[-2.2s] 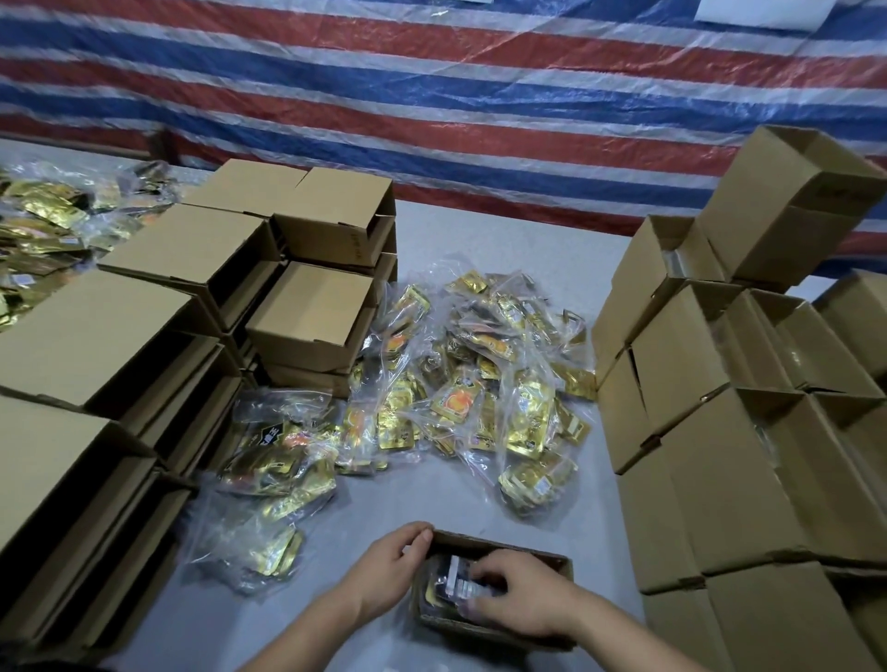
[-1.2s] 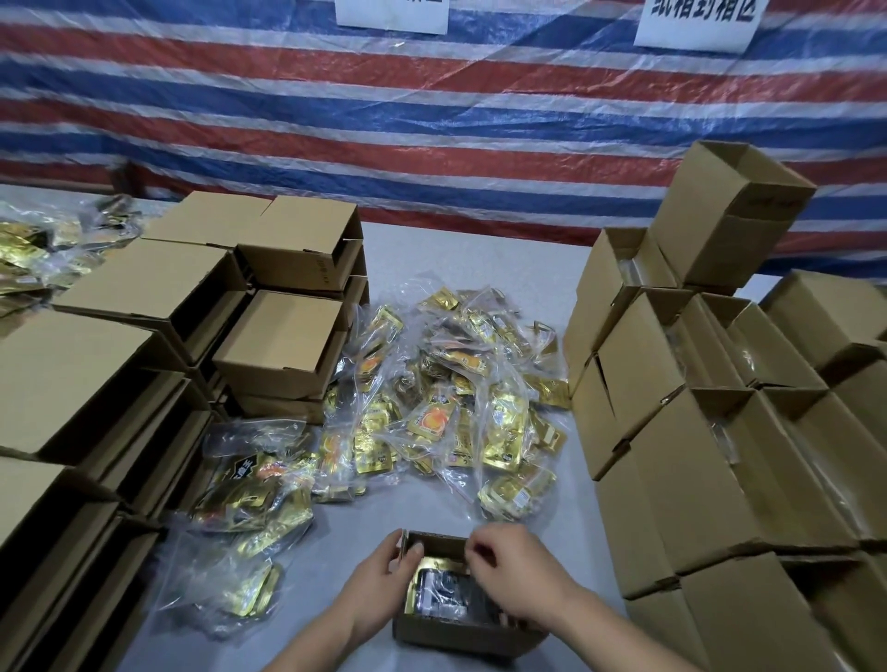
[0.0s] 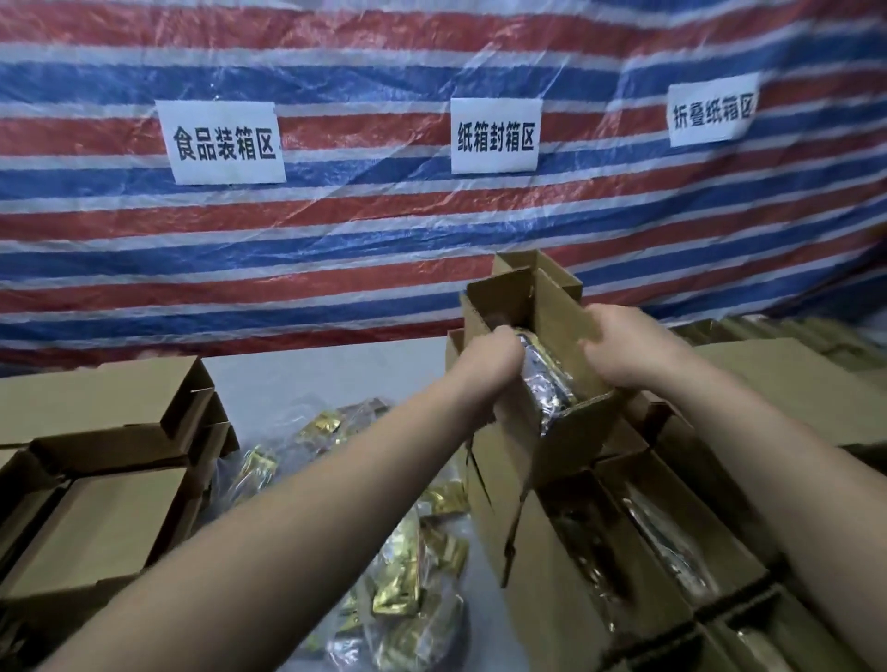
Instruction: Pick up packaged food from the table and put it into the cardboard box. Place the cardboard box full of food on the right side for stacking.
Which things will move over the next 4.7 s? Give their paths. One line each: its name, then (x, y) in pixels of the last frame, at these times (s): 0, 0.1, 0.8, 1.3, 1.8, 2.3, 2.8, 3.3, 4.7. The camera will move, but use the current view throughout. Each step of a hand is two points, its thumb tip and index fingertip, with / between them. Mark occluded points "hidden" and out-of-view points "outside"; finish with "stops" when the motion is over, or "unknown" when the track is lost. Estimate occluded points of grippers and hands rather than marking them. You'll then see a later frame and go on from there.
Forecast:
small brown cardboard box: (543, 377) (571, 371) (604, 373) (606, 376) (550, 386) stops
clear bag of gold snack packets: (545, 377) (577, 365) (610, 361) hidden hidden hidden hidden hidden hidden
small brown cardboard box: (118, 409) (118, 409) (118, 409) (118, 409) (118, 409) (118, 409) (131, 403) (203, 395) outside
left hand: (505, 335)/(504, 350) (548, 326)/(539, 334) (587, 337)/(581, 351) (584, 309)/(568, 338) (402, 314)/(415, 337) (163, 442)/(175, 446) (188, 410)/(140, 385) (125, 386)/(148, 371) (385, 630)/(383, 613)
right hand: (575, 342)/(571, 325) (609, 331)/(605, 325) (641, 336)/(633, 328) (621, 333)/(629, 337) (457, 303)/(458, 316) (238, 422)/(239, 407) (219, 399)/(243, 379) (242, 376)/(260, 357) (403, 637)/(419, 665)

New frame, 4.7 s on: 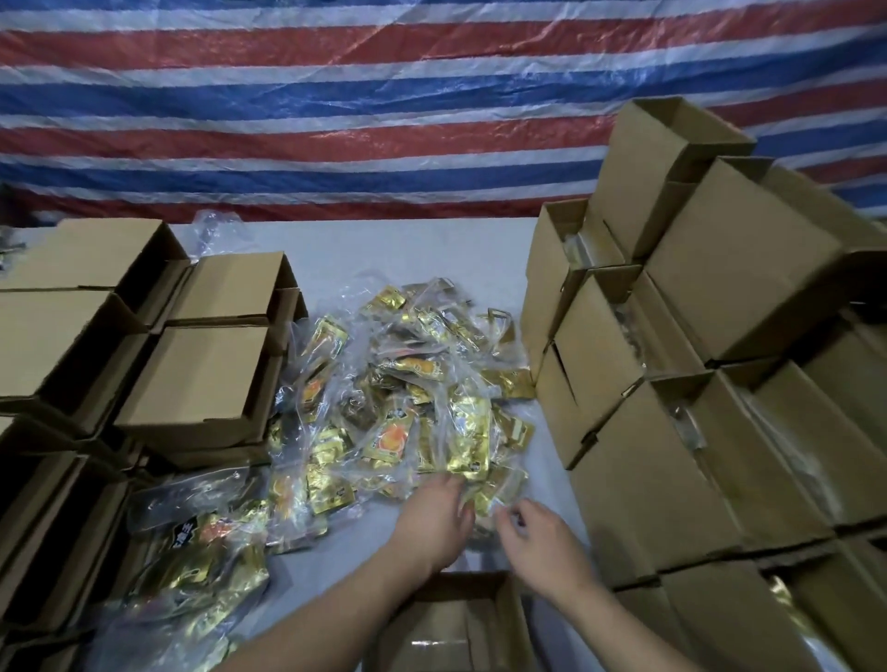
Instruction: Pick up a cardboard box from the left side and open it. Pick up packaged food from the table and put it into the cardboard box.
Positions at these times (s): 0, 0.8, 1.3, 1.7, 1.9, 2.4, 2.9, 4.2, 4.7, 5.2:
small brown cardboard box: (450, 630) (450, 630) (450, 630) (450, 630) (458, 652) (460, 630) (461, 626) (461, 613) stops
clear bag of gold snack packets: (493, 499) (500, 519) (476, 453) (470, 505) (433, 613) (414, 638) (416, 637) (451, 618) stops
clear bag of gold snack packets: (468, 434) (468, 434) (468, 434) (468, 434) (468, 434) (468, 434) (468, 434) (481, 487) (494, 488) (462, 423)
left hand: (471, 494)/(466, 480) (514, 510)/(493, 526) (488, 508)/(475, 469) (380, 588)/(377, 556) (369, 599)/(386, 594) (374, 601)/(383, 587) (373, 605)/(379, 584) (499, 469)/(461, 473) (509, 479)/(476, 476) (442, 375)/(455, 387)
right hand: (493, 504)/(502, 526) (522, 465)/(510, 504) (463, 424)/(447, 436) (437, 534)/(420, 488) (428, 650)/(396, 615) outside/(398, 616) (411, 645)/(429, 668) (520, 474)/(525, 467) (525, 471)/(530, 468) (466, 372)/(426, 389)

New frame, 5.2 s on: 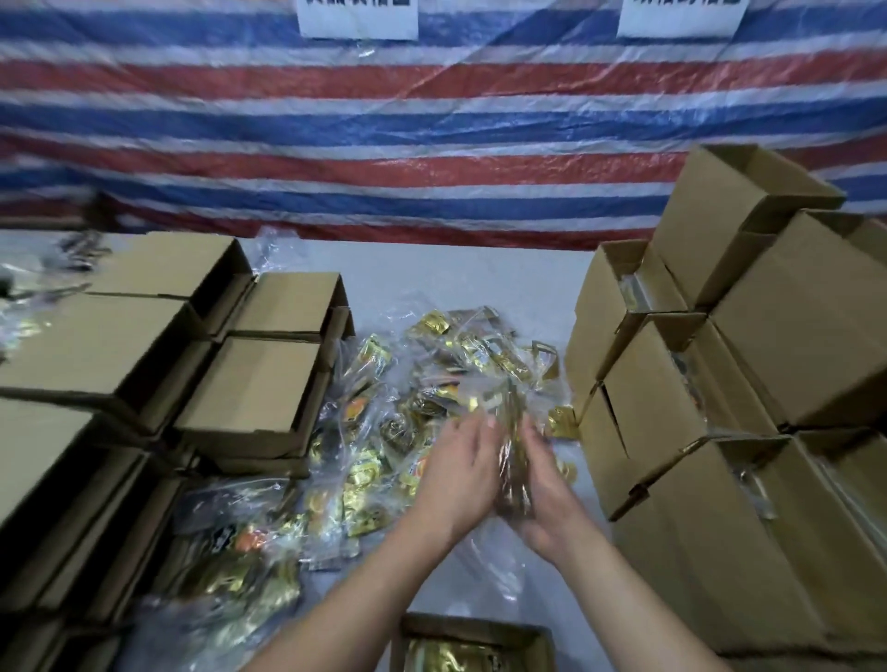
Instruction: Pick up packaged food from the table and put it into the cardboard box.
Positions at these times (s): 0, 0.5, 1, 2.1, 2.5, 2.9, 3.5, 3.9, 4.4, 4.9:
small brown cardboard box: (471, 647) (471, 647) outside (483, 669) (467, 628) (626, 443) outside outside outside outside
clear bag of gold snack packets: (510, 464) (519, 534) outside outside (473, 667) (703, 497) outside outside outside hidden
left hand: (494, 413)/(505, 425) (402, 578)/(411, 555) (398, 634)/(410, 612) (407, 624)/(412, 593) (444, 635)/(408, 614) (663, 444)/(591, 314) outside outside outside outside
right hand: (518, 412)/(474, 424) (485, 545)/(492, 513) outside (482, 626)/(477, 581) (526, 621)/(511, 607) (738, 414)/(727, 375) outside outside outside outside

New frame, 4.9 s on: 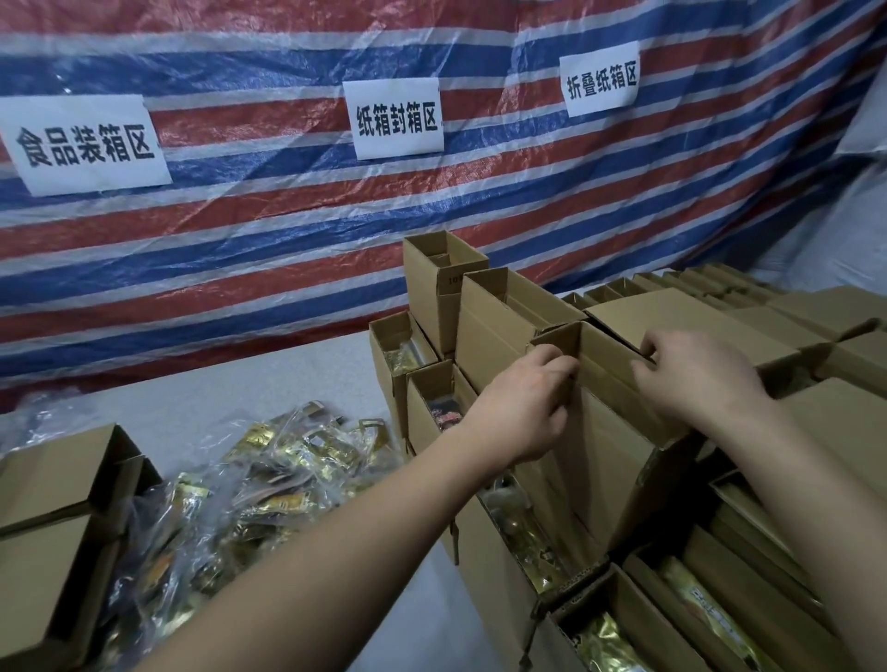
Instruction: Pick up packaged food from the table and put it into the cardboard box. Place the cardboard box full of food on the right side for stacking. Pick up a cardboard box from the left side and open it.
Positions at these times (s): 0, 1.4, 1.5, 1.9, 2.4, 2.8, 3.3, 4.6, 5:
small brown cardboard box: (610, 432) hidden hidden hidden (549, 443) stops
clear bag of gold snack packets: (342, 562) (342, 562) (342, 562) (342, 562) (342, 562) (342, 562) (366, 544) (293, 486) (296, 608)
left hand: (566, 398)/(582, 359) outside outside outside outside outside (340, 575)/(359, 546) (309, 520)/(309, 494) (284, 634)/(264, 540)
right hand: (630, 363)/(641, 356) outside outside outside (261, 658)/(257, 671) outside (379, 600)/(384, 605) (265, 500)/(286, 476) (261, 584)/(273, 564)

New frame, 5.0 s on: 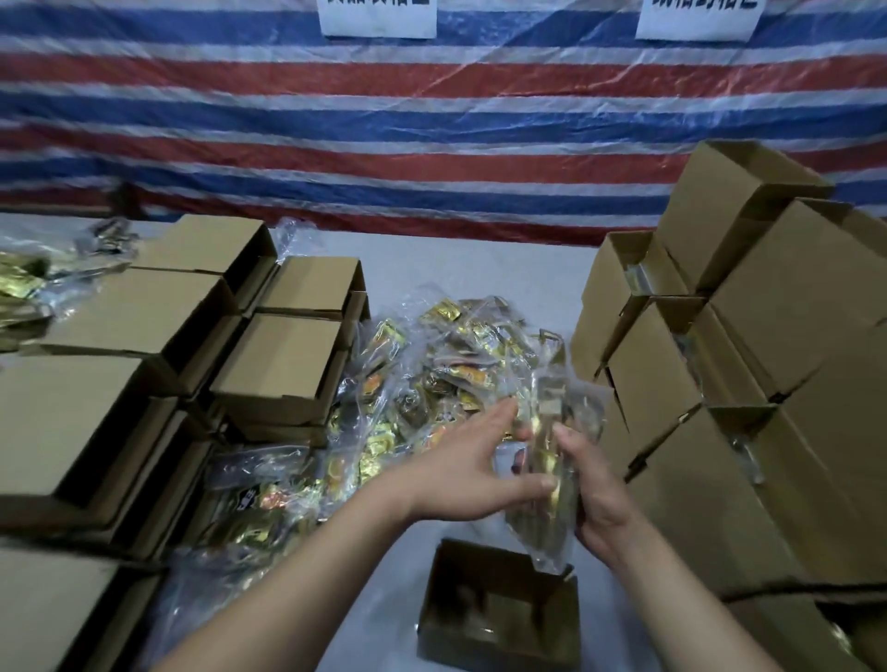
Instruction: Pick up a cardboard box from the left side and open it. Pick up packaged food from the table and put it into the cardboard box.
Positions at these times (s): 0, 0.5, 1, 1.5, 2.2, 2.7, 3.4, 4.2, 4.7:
small brown cardboard box: (499, 610) (502, 617) (509, 632) (511, 624) (504, 602) (504, 602) (504, 602) (504, 602) (504, 614)
clear bag of gold snack packets: (552, 464) (477, 602) (477, 627) (492, 615) (493, 608) (493, 608) (493, 608) (493, 608) hidden
clear bag of gold snack packets: (552, 404) (552, 404) (552, 404) (552, 404) (552, 404) (557, 395) (575, 384) (564, 472) (474, 596)
left hand: (546, 480)/(515, 397) (440, 568)/(456, 554) (448, 590)/(458, 562) (451, 588)/(455, 558) (502, 466)/(491, 434) (546, 417)/(551, 391) (573, 405)/(556, 395) (461, 487)/(462, 474) (438, 564)/(451, 555)
right hand: (537, 431)/(517, 419) (477, 624)/(462, 600) (459, 662)/(454, 599) (467, 620)/(465, 638) (551, 457)/(543, 465) (573, 456)/(564, 457) (590, 400)/(584, 411) (551, 431)/(540, 437) (474, 624)/(461, 599)

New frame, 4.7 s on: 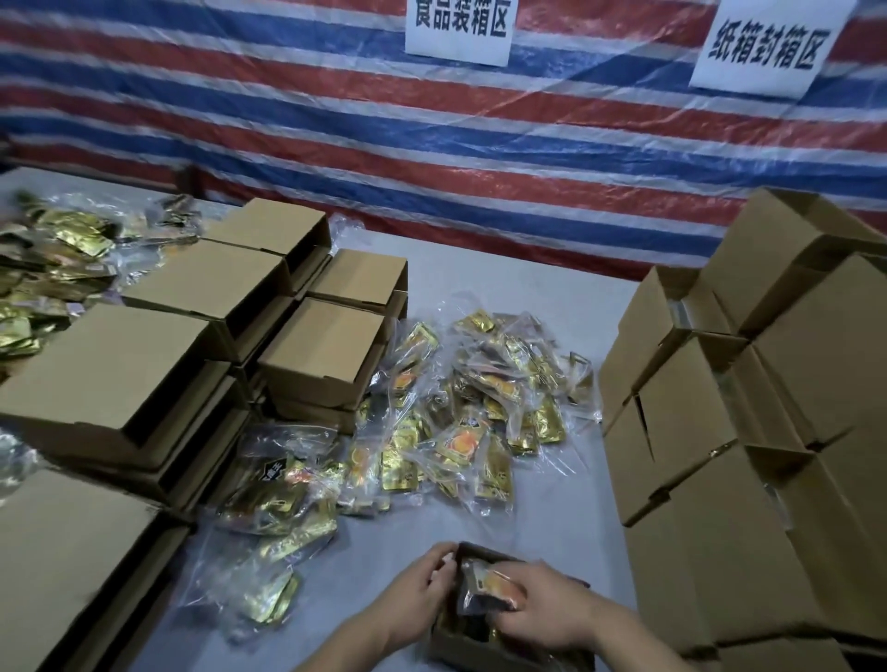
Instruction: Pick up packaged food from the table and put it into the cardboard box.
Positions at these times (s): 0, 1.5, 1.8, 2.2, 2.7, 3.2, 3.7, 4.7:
small brown cardboard box: (510, 617) (517, 602) (549, 551) (835, 548) outside outside outside outside
clear bag of gold snack packets: (488, 589) (523, 618) (560, 563) (853, 566) outside outside outside hidden
left hand: (454, 555)/(467, 549) (500, 565)/(457, 569) (539, 501)/(489, 458) (849, 614)/(865, 496) outside outside outside outside
right hand: (485, 616)/(474, 591) (552, 591)/(553, 568) (608, 552)/(602, 535) outside outside outside outside outside

